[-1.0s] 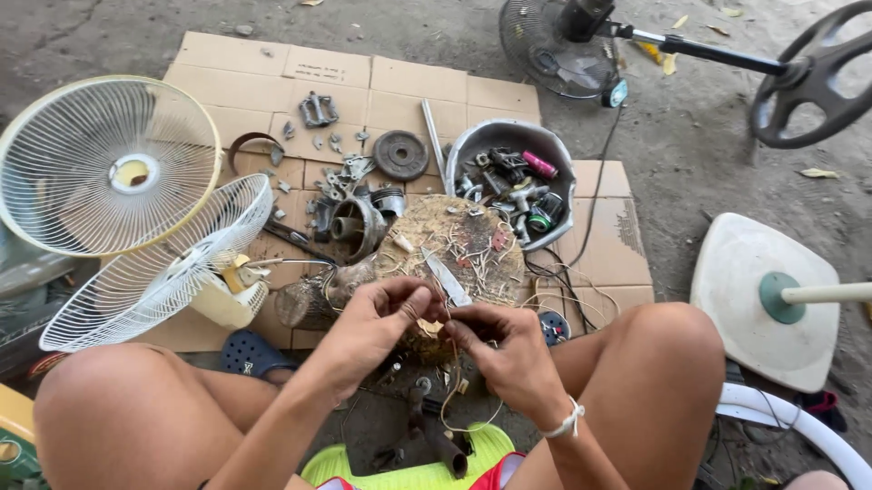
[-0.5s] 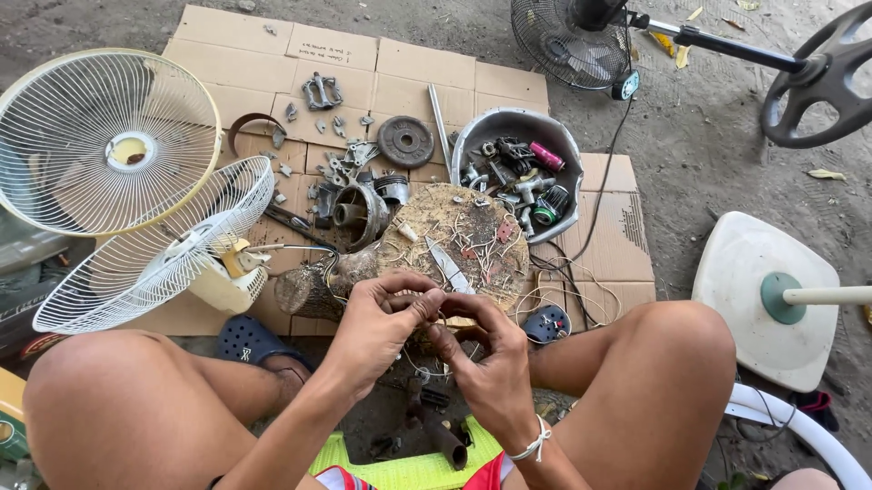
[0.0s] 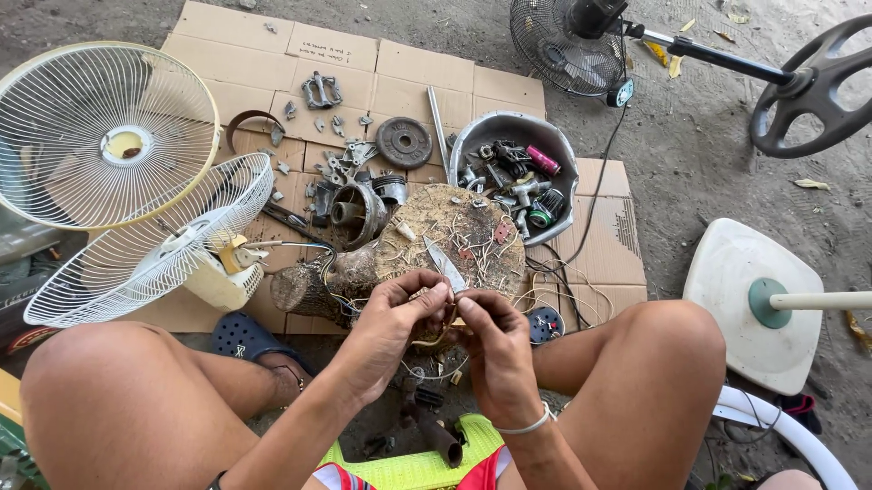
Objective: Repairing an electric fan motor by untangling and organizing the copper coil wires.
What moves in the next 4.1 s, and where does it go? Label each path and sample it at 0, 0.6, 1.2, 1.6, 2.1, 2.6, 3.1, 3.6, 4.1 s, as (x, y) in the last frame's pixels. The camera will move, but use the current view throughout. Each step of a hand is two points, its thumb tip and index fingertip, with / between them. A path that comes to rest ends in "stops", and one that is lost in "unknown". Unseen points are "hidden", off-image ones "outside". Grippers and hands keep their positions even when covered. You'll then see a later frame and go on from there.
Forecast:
thin cream insulated copper wire: (444, 324) (460, 315) (461, 315) (456, 311) (451, 314) (447, 317) (436, 291) (413, 341) (435, 300)
left hand: (444, 291)/(449, 291) (453, 321)/(459, 324) (462, 320)/(462, 335) (453, 316)/(452, 324) (447, 317)/(449, 325) (450, 316)/(451, 328) (433, 290)/(448, 312) (366, 257)/(380, 272) (431, 288)/(439, 306)
right hand: (460, 311)/(460, 299) (446, 322)/(444, 333) (441, 326)/(468, 354) (441, 329)/(444, 350) (438, 333)/(447, 357) (440, 332)/(455, 356) (434, 300)/(444, 323) (488, 259)/(478, 290) (440, 307)/(433, 312)

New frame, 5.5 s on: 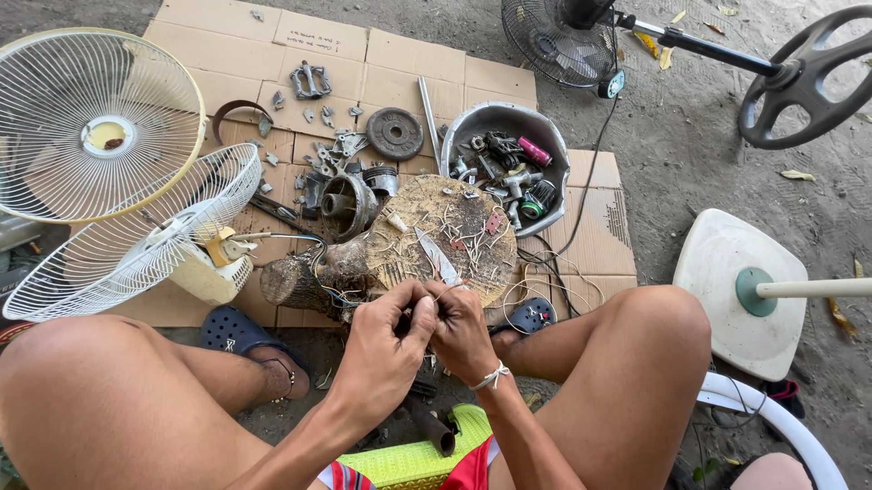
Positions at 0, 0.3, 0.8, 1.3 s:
thin cream insulated copper wire: (428, 297) (429, 291) (429, 297) (380, 268)
left hand: (435, 310)/(436, 322) (432, 306)/(433, 320) (426, 312)/(427, 327) (331, 260)/(347, 276)
right hand: (416, 301)/(415, 313) (416, 295)/(430, 314) (424, 272)/(422, 287) (497, 267)/(487, 276)

